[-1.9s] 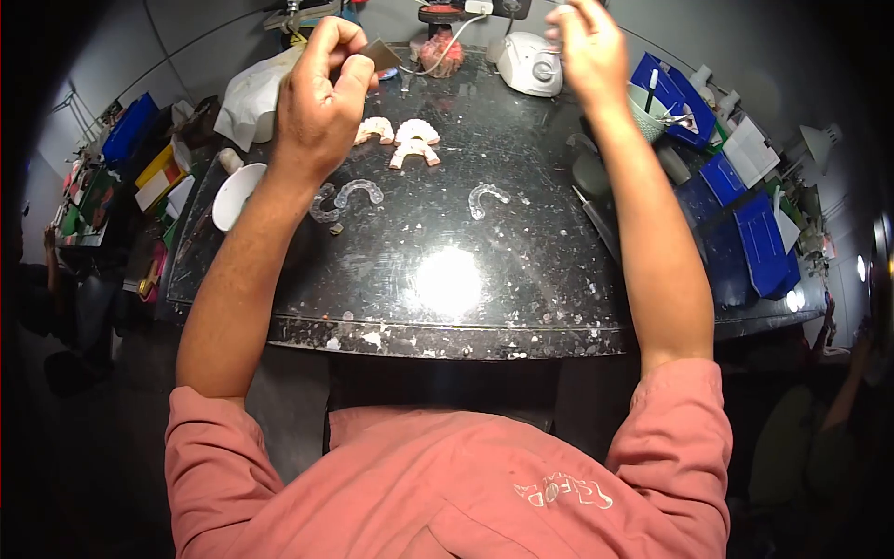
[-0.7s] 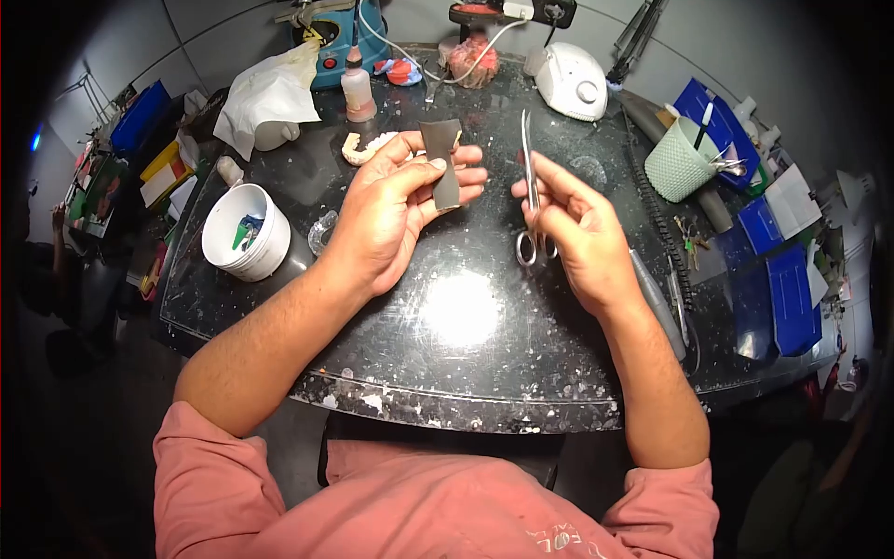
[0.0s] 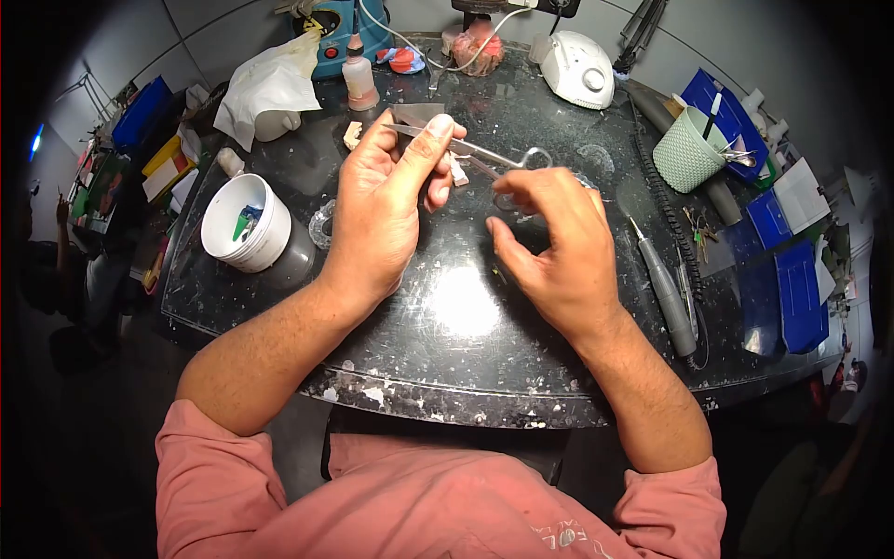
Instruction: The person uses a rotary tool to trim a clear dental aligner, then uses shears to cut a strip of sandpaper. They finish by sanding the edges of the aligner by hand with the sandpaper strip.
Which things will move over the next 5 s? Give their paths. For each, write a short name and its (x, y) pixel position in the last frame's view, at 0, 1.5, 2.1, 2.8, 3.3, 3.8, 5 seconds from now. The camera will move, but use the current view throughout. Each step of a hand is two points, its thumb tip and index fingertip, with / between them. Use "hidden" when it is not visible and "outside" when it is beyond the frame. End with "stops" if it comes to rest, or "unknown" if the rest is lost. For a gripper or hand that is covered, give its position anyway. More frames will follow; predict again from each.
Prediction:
gray sandpaper sheet: (419, 117) (433, 81) (454, 94) (460, 100) (456, 98) (452, 96) (462, 102)
steel scissors: (475, 152) (508, 203) (500, 215) (499, 215) (500, 209) (496, 200) (501, 200)
left hand: (442, 123)/(459, 133) (428, 108)/(430, 87) (445, 124)/(443, 111) (447, 131)/(448, 113) (447, 128)/(452, 117) (444, 125)/(449, 114) (454, 127)/(460, 122)
right hand: (503, 233)/(511, 194) (460, 293)/(507, 239) (456, 299)/(501, 250) (455, 299)/(502, 253) (455, 292)/(502, 254) (457, 279)/(515, 264) (463, 282)/(527, 269)

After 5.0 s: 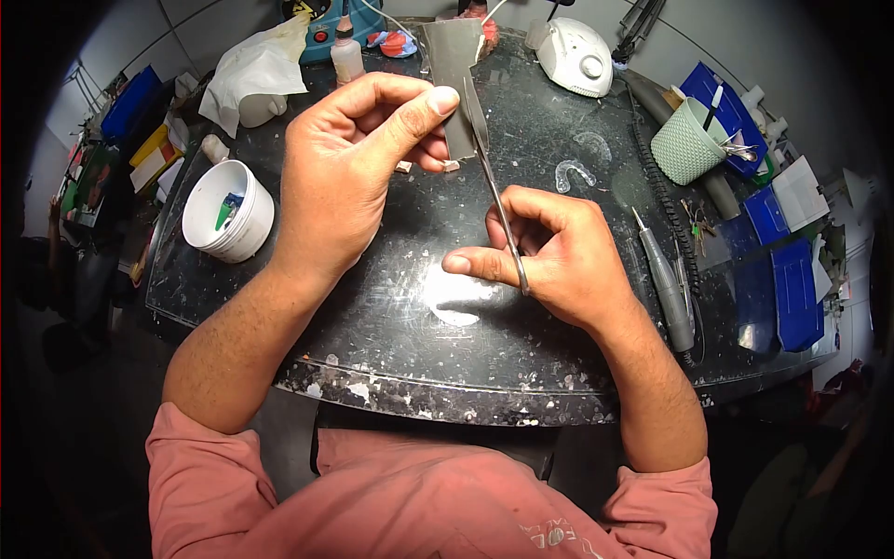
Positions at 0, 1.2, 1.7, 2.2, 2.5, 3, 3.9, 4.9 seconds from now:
gray sandpaper sheet: (453, 78) (449, 84) (449, 86) (447, 89) (428, 98) (435, 134) (451, 104) (508, 102)
steel scissors: (493, 184) (490, 184) (488, 183) (487, 185) (515, 231) (522, 213) (558, 178) (668, 125)
small sandpaper strip: hidden hidden hidden hidden hidden hidden (512, 86) (514, 143)
left hand: (444, 104)/(451, 100) (439, 100)/(452, 110) (436, 102)/(448, 107) (429, 98)/(447, 114) (399, 81)/(422, 102) (407, 106)/(426, 139) (409, 87)/(439, 113) (529, 104)/(507, 100)
right hand: (451, 273)/(521, 259) (453, 268)/(517, 262) (453, 267)/(511, 259) (455, 269)/(514, 262) (546, 339)/(545, 317) (528, 315)/(574, 289) (538, 287)/(543, 255) (596, 141)/(594, 138)

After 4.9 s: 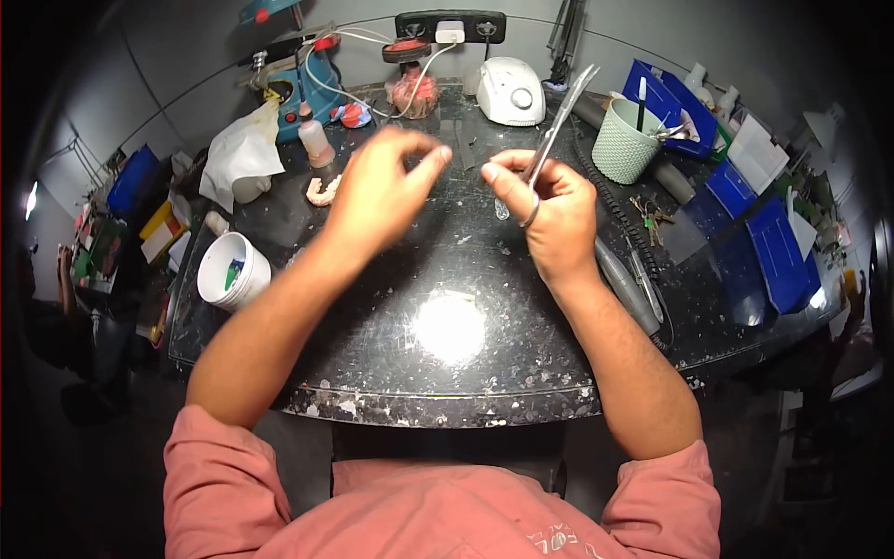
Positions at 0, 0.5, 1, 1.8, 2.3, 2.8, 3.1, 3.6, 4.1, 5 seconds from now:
gray sandpaper sheet: (437, 153) (458, 148) stops
steel scissors: (553, 136) (516, 172) (503, 167) (515, 157) (511, 160) (507, 159) (509, 164) (512, 163) (513, 178) (501, 171)
small sandpaper strip: (423, 190) (428, 211) (426, 209) (437, 211) (435, 214) (439, 218) (438, 216) (440, 218) (430, 214) (439, 226)
left hand: (444, 153)/(433, 153) (406, 221)/(424, 206) (411, 224)/(420, 211) (420, 223)/(433, 215) (424, 232)/(435, 225) (425, 231)/(438, 229) (424, 231)/(438, 226) (427, 231)/(437, 229) (420, 224)/(433, 222) (425, 234)/(436, 232)
right hand: (490, 171)/(492, 168) (429, 241)/(440, 224) (433, 232)/(445, 206) (450, 209)/(450, 200) (448, 213)/(449, 204) (449, 211)/(454, 209) (453, 211)/(458, 206) (452, 214)/(458, 208) (455, 230)/(449, 210) (453, 243)/(446, 215)

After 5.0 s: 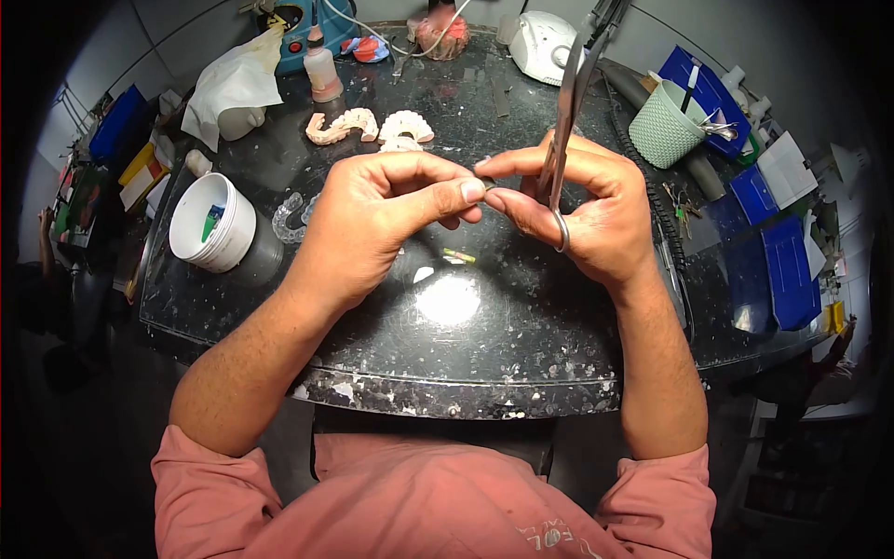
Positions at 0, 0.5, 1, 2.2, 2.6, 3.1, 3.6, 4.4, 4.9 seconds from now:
steel scissors: (564, 129) (559, 141) (456, 220) (419, 265) stops
small sandpaper strip: (485, 182) (487, 187) (392, 98) (611, 257) (702, 274) (754, 234) (686, 199) (694, 216) (692, 203)
gray rotary tool handpiece: (673, 296) (673, 296) hidden hidden (668, 290) (686, 261) (660, 262) hidden hidden
left hand: (469, 189)/(477, 188) (469, 189)/(482, 193) (381, 103)/(393, 98) (598, 271)/(594, 263) (668, 243)/(618, 225) (681, 278)/(700, 238) (645, 247)/(662, 246) (656, 259)/(675, 239) (650, 233)/(658, 256)
right hand: (499, 205)/(495, 169) (501, 203)/(498, 175) (502, 258)/(495, 207) (627, 270)/(624, 248) (706, 277)/(706, 268) (766, 249)/(764, 212) (714, 222)/(713, 167) (718, 235)/(719, 183) (717, 218)/(717, 174)

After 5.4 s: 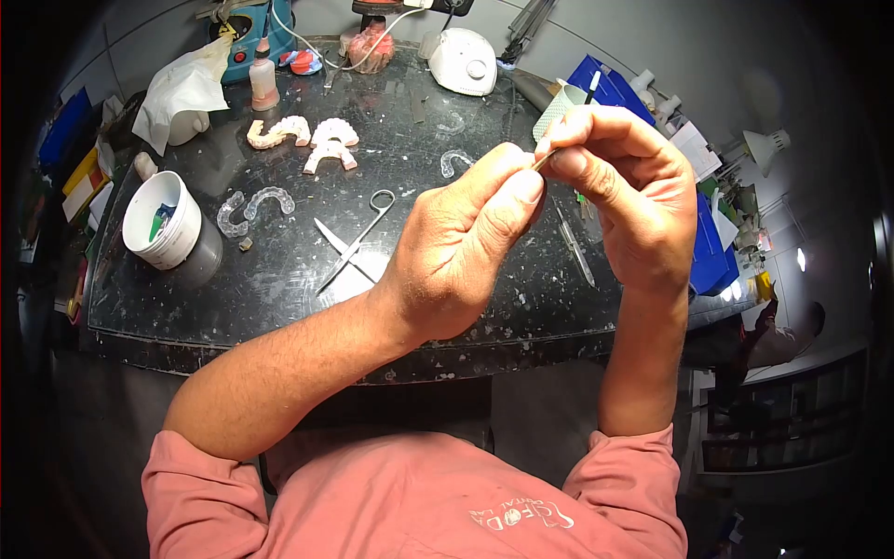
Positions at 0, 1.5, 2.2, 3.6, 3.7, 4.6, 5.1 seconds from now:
small sandpaper strip: (546, 155) (507, 127) (509, 129) (549, 162) stops
gray rotary tool handpiece: hidden (496, 213) (480, 209) (455, 168) (458, 175) (457, 225) (460, 226)
left hand: (526, 180)/(531, 214) (497, 146)/(508, 196) (491, 135)/(518, 191) (501, 131)/(517, 152) (522, 155)/(529, 132) (528, 169)/(530, 154) (525, 167)/(528, 159)
right hand: (567, 164)/(563, 135) (531, 142)/(533, 124) (536, 147)/(538, 114) (569, 157)/(550, 136) (568, 159)/(562, 127) (565, 176)/(569, 148) (555, 175)/(558, 148)

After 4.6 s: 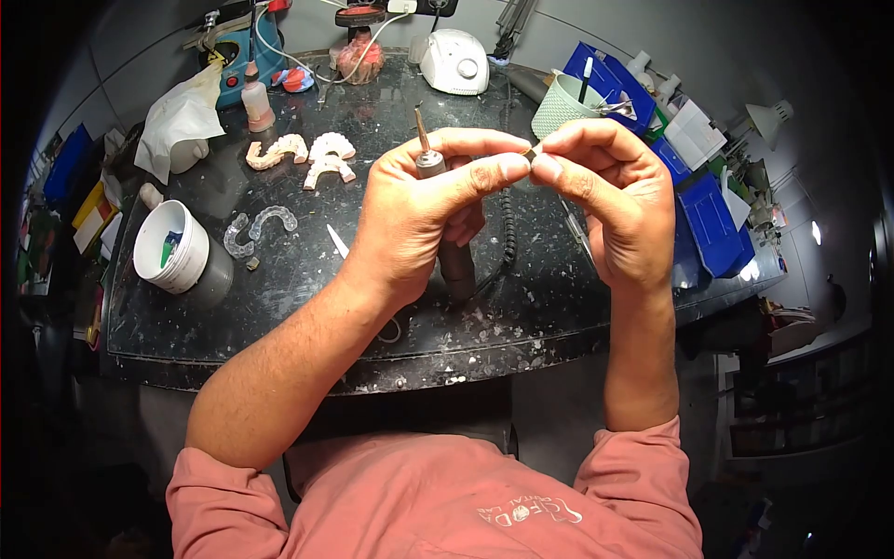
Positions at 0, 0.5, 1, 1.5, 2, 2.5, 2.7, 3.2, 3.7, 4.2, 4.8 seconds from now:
small sandpaper strip: (532, 155) (527, 156) (528, 158) (535, 150) (505, 129) (509, 129) (512, 127) (508, 130) (501, 129) (495, 126) (493, 123)
gray rotary tool handpiece: (447, 231) (450, 231) (451, 234) (451, 180) (491, 206) (492, 207) (490, 207) (484, 205) (477, 204) stops
left hand: (512, 166)/(516, 151) (509, 165)/(514, 156) (513, 168)/(515, 164) (518, 166)/(493, 161) (482, 142)/(505, 201) (490, 147)/(501, 202) (497, 154)/(507, 198) (493, 150)/(502, 203) (471, 138)/(496, 193) (474, 142)/(498, 193) (471, 134)/(496, 190)
right hand: (551, 170)/(553, 140) (542, 170)/(542, 142) (547, 174)/(542, 145) (555, 148)/(548, 121) (527, 132)/(515, 107) (531, 136)/(519, 112) (533, 135)/(521, 112) (531, 140)/(522, 111) (525, 136)/(507, 113) (522, 137)/(518, 114) (532, 131)/(515, 121)

